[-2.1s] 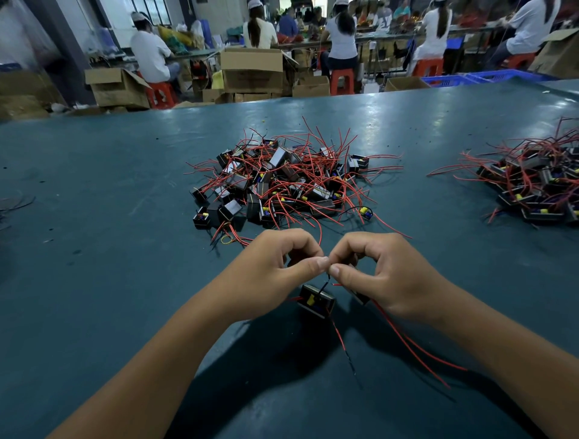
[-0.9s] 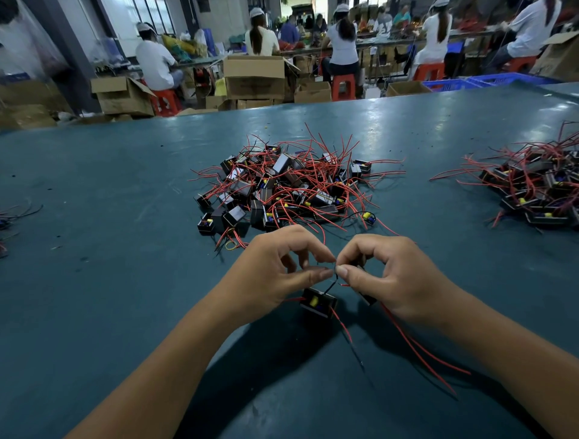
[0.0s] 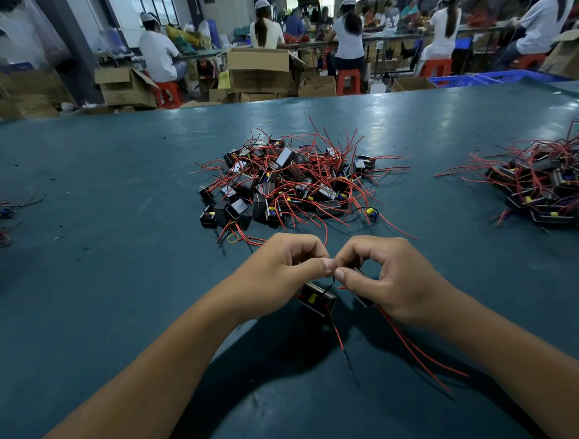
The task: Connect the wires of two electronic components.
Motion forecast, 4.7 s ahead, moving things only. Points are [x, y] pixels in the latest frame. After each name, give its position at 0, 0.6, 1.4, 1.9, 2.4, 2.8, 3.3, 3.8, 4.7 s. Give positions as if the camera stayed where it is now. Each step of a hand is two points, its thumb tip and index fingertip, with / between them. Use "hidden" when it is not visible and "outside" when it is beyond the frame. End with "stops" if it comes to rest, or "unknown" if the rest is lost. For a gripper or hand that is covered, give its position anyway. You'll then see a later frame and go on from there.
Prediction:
black electronic module with red wires: [318, 299] [319, 296] [304, 294] [304, 284] [306, 290] [305, 293] [309, 292] [312, 295] [316, 294]
black electronic module with red wires: [364, 295] [366, 277] [365, 289] [363, 287] [370, 279] [361, 287] [356, 279] stops
left hand: [334, 261]/[327, 275] [327, 262]/[337, 266] [327, 270]/[321, 276] [334, 297]/[340, 280] [338, 279]/[336, 281] [325, 260]/[324, 268] [327, 256]/[329, 262] [332, 254]/[325, 260] [333, 260]/[334, 264]
right hand: [334, 270]/[331, 272] [338, 260]/[343, 267] [341, 269]/[346, 272] [363, 249]/[363, 252] [346, 282]/[347, 281] [347, 277]/[344, 278] [343, 259]/[344, 262] [338, 256]/[339, 259] [339, 252]/[341, 258]

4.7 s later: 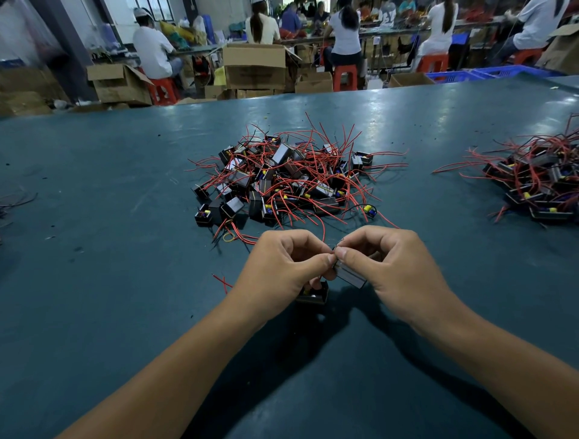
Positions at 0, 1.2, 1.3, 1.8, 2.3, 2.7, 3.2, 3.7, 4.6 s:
black electronic module with red wires: [313, 292] [318, 294] [318, 294] [317, 293] [318, 296] [319, 296] [323, 298] [324, 291] [329, 297]
black electronic module with red wires: [351, 273] [357, 277] [356, 277] [357, 274] [357, 277] [356, 279] [364, 276] [362, 276] [371, 272]
left hand: [331, 258]/[331, 262] [341, 272]/[335, 251] [342, 267]/[333, 244] [337, 260]/[336, 243] [335, 260]/[336, 255] [334, 251]/[332, 260] [327, 253]/[326, 269] [322, 265]/[313, 279] [334, 259]/[328, 257]
right hand: [336, 249]/[339, 256] [337, 253]/[341, 261] [337, 251]/[341, 259] [338, 250]/[340, 255] [337, 253]/[340, 263] [337, 260]/[338, 265] [336, 266]/[340, 270] [335, 254]/[344, 264] [339, 259]/[345, 263]

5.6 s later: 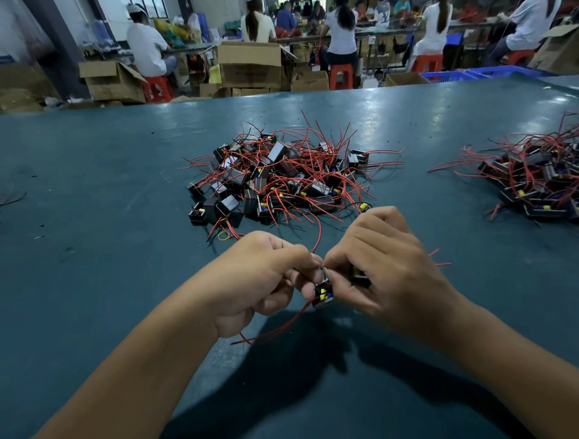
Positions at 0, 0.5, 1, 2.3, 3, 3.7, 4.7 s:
black electronic module with red wires: [324, 292] [332, 285] [330, 292] [331, 279] [341, 284] [315, 287] [295, 252]
black electronic module with red wires: [360, 275] [371, 264] [369, 266] [373, 258] [361, 267] [352, 274] [351, 244]
left hand: [318, 259]/[314, 287] [323, 255]/[326, 243] [329, 245]/[323, 247] [330, 254]/[323, 259] [339, 266]/[335, 267] [323, 260]/[317, 268] [307, 259]/[303, 252]
right hand: [331, 248]/[340, 263] [341, 245]/[346, 252] [337, 249]/[342, 256] [342, 245]/[343, 247] [353, 262]/[355, 260] [339, 256]/[344, 251] [336, 252]/[352, 244]

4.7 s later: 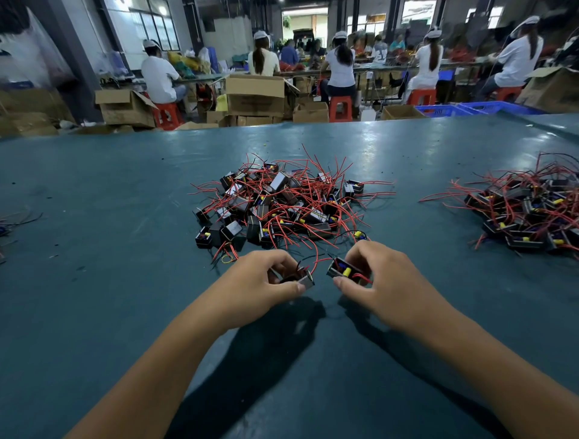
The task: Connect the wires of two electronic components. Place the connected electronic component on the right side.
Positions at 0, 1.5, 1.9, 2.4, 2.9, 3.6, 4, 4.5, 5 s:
black electronic module with red wires: [295, 278] [327, 288] [362, 262] [482, 175] hidden hidden hidden hidden hidden
black electronic module with red wires: [346, 272] [340, 274] [369, 250] [488, 163] hidden hidden hidden hidden hidden
black electronic module with a blue wire: [232, 230] [232, 230] [232, 230] [232, 230] [232, 230] [232, 230] [242, 234] [237, 238] [244, 203]
left hand: [306, 284]/[302, 278] [340, 282]/[317, 279] [327, 277]/[316, 276] [313, 266]/[315, 268] [299, 259]/[300, 262] [238, 242]/[229, 221] [245, 244]/[246, 215] [238, 243]/[232, 233] [234, 218]/[238, 197]
right hand: [333, 278]/[347, 271] [320, 302]/[330, 270] [349, 272]/[360, 247] [463, 191]/[504, 163] [344, 219]/[343, 219] [325, 271]/[321, 262] [324, 289]/[318, 277] stops

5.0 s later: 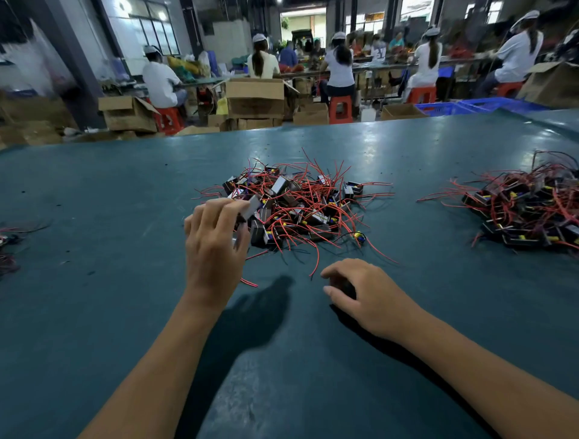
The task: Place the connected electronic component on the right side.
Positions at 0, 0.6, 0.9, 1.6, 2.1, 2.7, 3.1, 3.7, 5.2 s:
black electronic module with a blue wire: [248, 209] [337, 250] [327, 258] [318, 267] [314, 263] [300, 260] [311, 267] [318, 278] [308, 301]
left hand: [239, 223]/[242, 203] [309, 261]/[307, 249] [326, 265]/[327, 259] [320, 268]/[323, 269] [318, 269]/[314, 259] [300, 258]/[294, 247] [311, 268]/[315, 256] [317, 277]/[329, 269] [306, 299]/[318, 280]
right hand: [323, 286]/[319, 274] [338, 260]/[333, 254] [329, 268]/[327, 264] [332, 259]/[331, 256] [353, 242]/[346, 251] [398, 222]/[396, 221] [338, 262]/[336, 261] [344, 246]/[349, 250] [331, 271]/[340, 277]

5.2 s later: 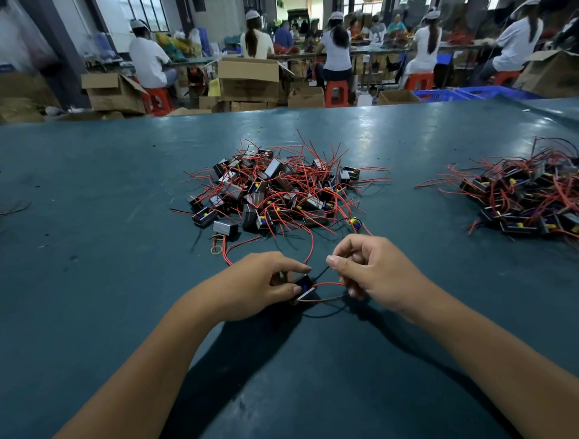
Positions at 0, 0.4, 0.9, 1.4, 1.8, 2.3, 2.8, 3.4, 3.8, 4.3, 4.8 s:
black electronic module with a blue wire: [303, 289] [295, 286] [293, 286] [291, 285] stops
left hand: [300, 286]/[312, 266] [318, 275]/[322, 271] [316, 277]/[318, 283] [315, 278]/[316, 281] [316, 278]/[314, 282] [315, 277]/[316, 282] [309, 272]/[312, 276] [315, 269]/[313, 272] [316, 283]/[313, 282] stops
right hand: [327, 258]/[335, 264] [320, 261]/[329, 267] [331, 258]/[336, 262] [336, 269]/[334, 266] [334, 267]/[341, 267] [340, 265]/[349, 267] [334, 284]/[325, 272] [325, 285]/[331, 286] [328, 283]/[330, 281] [331, 276]/[340, 281] [338, 276]/[349, 279]

